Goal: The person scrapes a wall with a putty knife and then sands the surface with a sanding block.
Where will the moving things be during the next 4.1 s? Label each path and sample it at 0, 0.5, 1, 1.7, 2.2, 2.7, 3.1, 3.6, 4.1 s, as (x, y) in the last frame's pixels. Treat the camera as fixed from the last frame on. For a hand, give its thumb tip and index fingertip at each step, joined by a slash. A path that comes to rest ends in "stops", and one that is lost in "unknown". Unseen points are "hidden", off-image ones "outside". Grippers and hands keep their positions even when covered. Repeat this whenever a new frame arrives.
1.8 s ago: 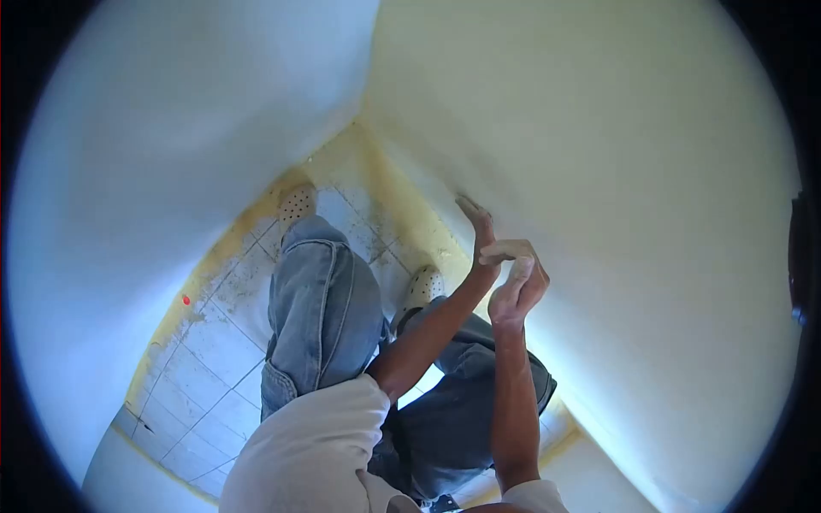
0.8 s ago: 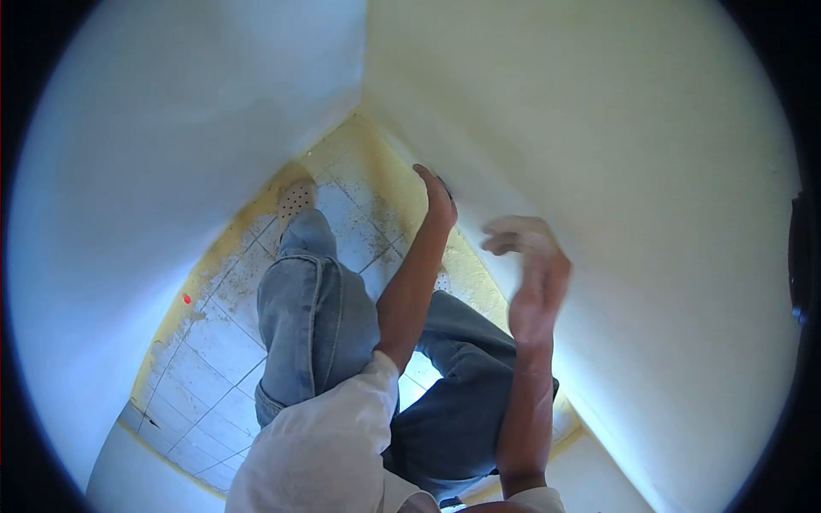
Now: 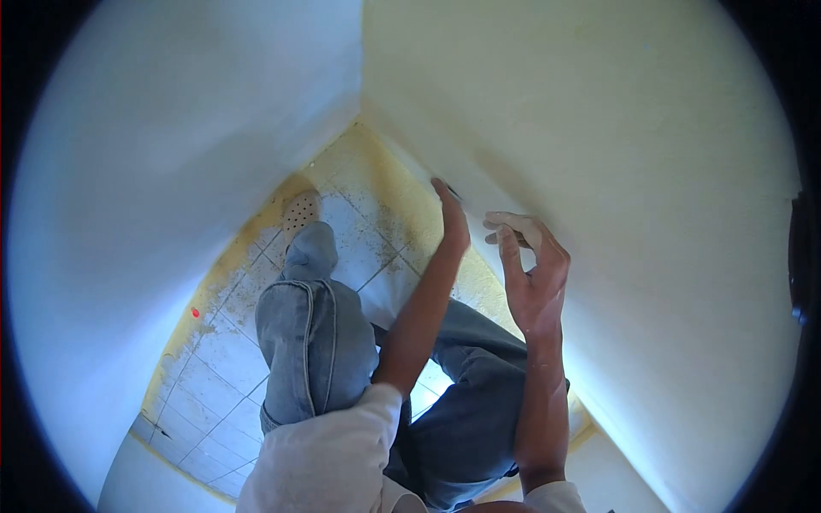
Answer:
folded gray-brown sandpaper pad: (452, 191) (449, 183) (451, 185) (477, 203) (472, 215) (471, 220) (469, 223) (468, 226) (450, 201)
left hand: (428, 181)/(441, 178) (417, 158)/(440, 157) (437, 181)/(455, 181) (453, 189)/(478, 190) (481, 210)/(478, 205) (466, 206)/(478, 202) (453, 205)/(464, 203) (449, 216)/(461, 210) (431, 204)/(452, 191)
right hand: (504, 230)/(498, 220) (490, 229)/(483, 216) (545, 226)/(504, 221) (573, 267)/(505, 236) (566, 240)/(508, 221) (586, 260)/(527, 229) (610, 268)/(542, 234) (587, 269)/(523, 242) (573, 260)/(511, 238)

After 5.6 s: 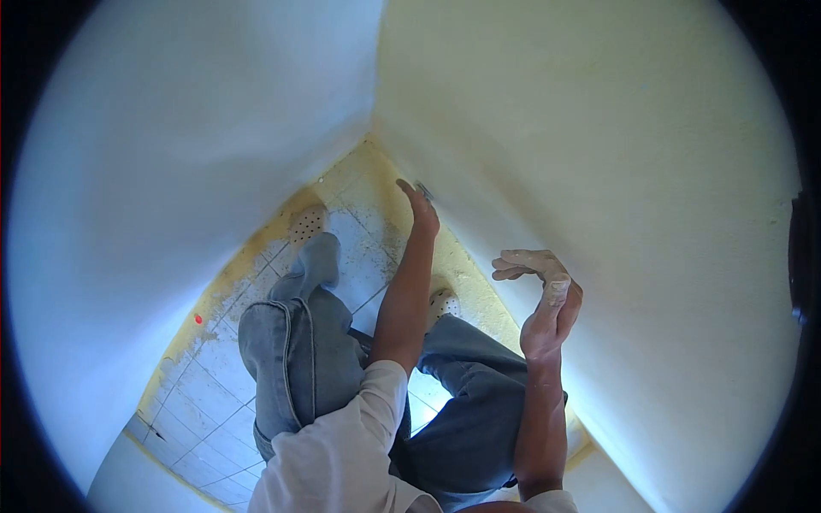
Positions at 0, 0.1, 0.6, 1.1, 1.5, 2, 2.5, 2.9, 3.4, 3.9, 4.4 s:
folded gray-brown sandpaper pad: (423, 191) (427, 193) (457, 202) (437, 188) (469, 209) (447, 194) (441, 187) (437, 185) (430, 173) (441, 182) (457, 177)
left hand: (397, 182)/(425, 177) (402, 181)/(424, 177) (457, 214)/(463, 201) (447, 194)/(452, 188) (439, 190)/(466, 185) (454, 206)/(457, 203) (440, 190)/(453, 188) (440, 188)/(442, 185) (437, 180)/(446, 180) (444, 192)/(454, 184) (452, 174)/(452, 175)
right hand: (569, 277)/(511, 258) (566, 279)/(508, 260) (562, 265)/(509, 248) (572, 263)/(510, 244) (566, 267)/(502, 242) (576, 276)/(510, 247) (574, 269)/(511, 241) (578, 274)/(509, 243) (565, 263)/(498, 239) (560, 259)/(495, 237) (566, 277)/(499, 247)

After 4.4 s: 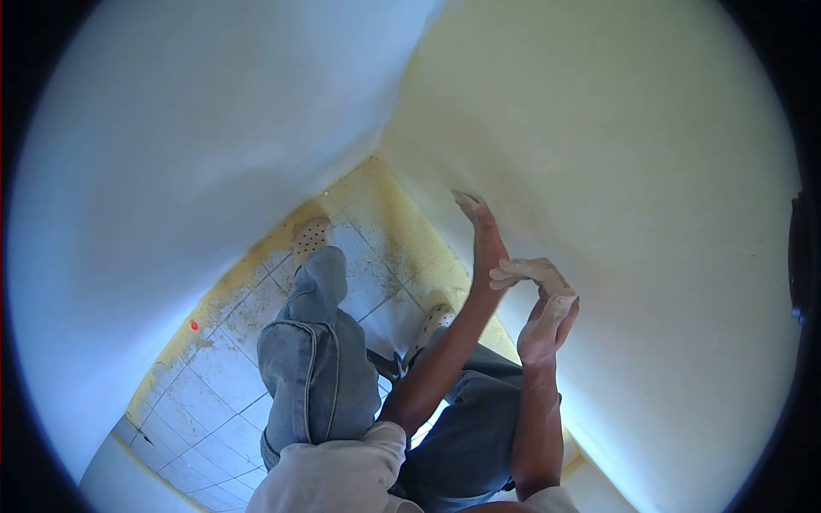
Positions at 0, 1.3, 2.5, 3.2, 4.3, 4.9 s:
folded gray-brown sandpaper pad: (466, 198) (420, 177) (516, 229) (492, 197) (479, 228) (492, 242)
left hand: (463, 195)/(460, 195) (424, 172)/(437, 171) (549, 278)/(531, 250) (550, 249)/(510, 215) (486, 245)/(474, 230) (490, 243)/(484, 234)
right hand: (575, 293)/(512, 266) (573, 286)/(508, 258) (628, 352)/(562, 300) (639, 368)/(580, 311) (587, 309)/(526, 276) (607, 306)/(548, 274)

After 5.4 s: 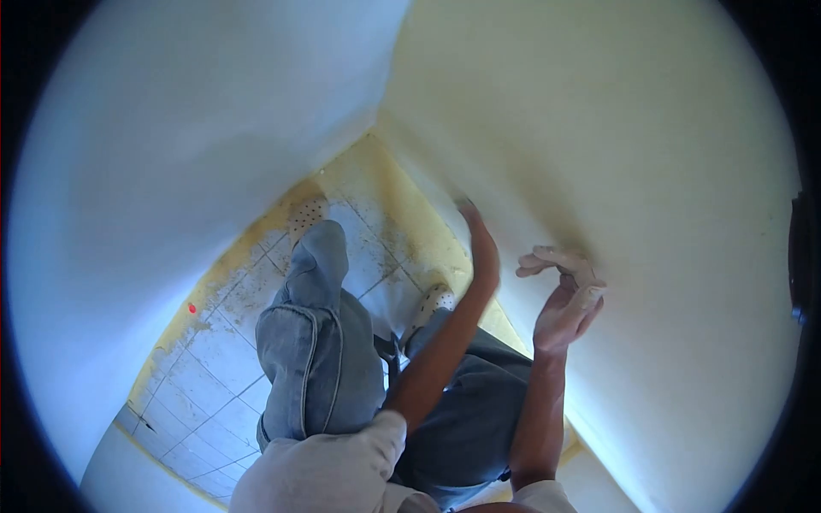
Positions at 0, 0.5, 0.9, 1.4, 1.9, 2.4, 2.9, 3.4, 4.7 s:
folded gray-brown sandpaper pad: (464, 203) (455, 193) (470, 203) (463, 204) (466, 213) (472, 225) (482, 236) (476, 232) (464, 229)
left hand: (465, 214)/(474, 211) (452, 201)/(463, 202) (457, 201)/(462, 198) (460, 213)/(468, 207) (462, 225)/(480, 222) (476, 234)/(484, 232) (468, 239)/(478, 237) (461, 235)/(477, 231) (469, 230)/(466, 227)
right hand: (602, 282)/(543, 250) (590, 296)/(525, 261) (590, 301)/(526, 263) (591, 297)/(523, 258) (594, 287)/(528, 254) (601, 297)/(536, 258) (612, 310)/(545, 266) (613, 306)/(545, 263) (624, 307)/(557, 266)

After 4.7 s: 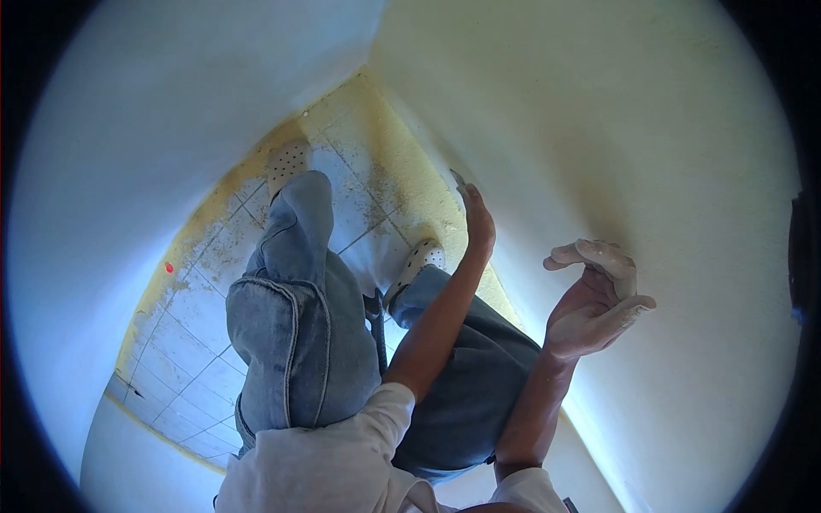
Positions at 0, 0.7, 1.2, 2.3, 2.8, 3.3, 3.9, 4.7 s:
folded gray-brown sandpaper pad: (459, 182) (457, 180) (475, 203) (466, 194) (463, 197) (478, 210) (484, 208) (522, 221)
left hand: (465, 183)/(462, 180) (463, 182)/(461, 176) (459, 197)/(468, 188) (453, 198)/(464, 189) (453, 196)/(460, 190) (465, 209)/(477, 199) (476, 215)/(486, 205) (486, 195)/(512, 199)
right hand: (654, 312)/(580, 247) (657, 321)/(586, 255) (644, 310)/(570, 248) (638, 312)/(568, 255) (632, 302)/(564, 244) (636, 302)/(568, 244) (635, 307)/(566, 246) (613, 412)/(573, 369)

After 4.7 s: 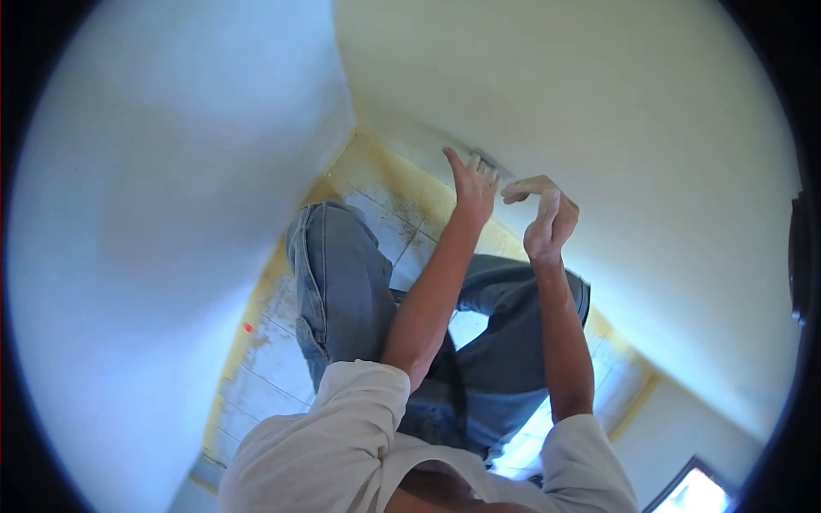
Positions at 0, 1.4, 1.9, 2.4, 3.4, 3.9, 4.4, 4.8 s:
folded gray-brown sandpaper pad: (486, 162) (549, 175) (621, 242) (486, 236) (473, 249) (489, 236) (490, 195) (474, 199)
left hand: (443, 148)/(478, 156) (492, 142)/(473, 143) (494, 141)/(470, 133) (491, 158)/(466, 148) (463, 205)/(446, 200) (501, 210)/(487, 192) (480, 209)/(471, 206) (468, 208)/(459, 201)
right hand: (563, 190)/(521, 188) (597, 214)/(566, 182) (623, 177)/(667, 176) (496, 246)/(503, 248) (474, 259)/(481, 256) (486, 242)/(496, 234) (487, 217)/(496, 200) (489, 211)/(506, 187)

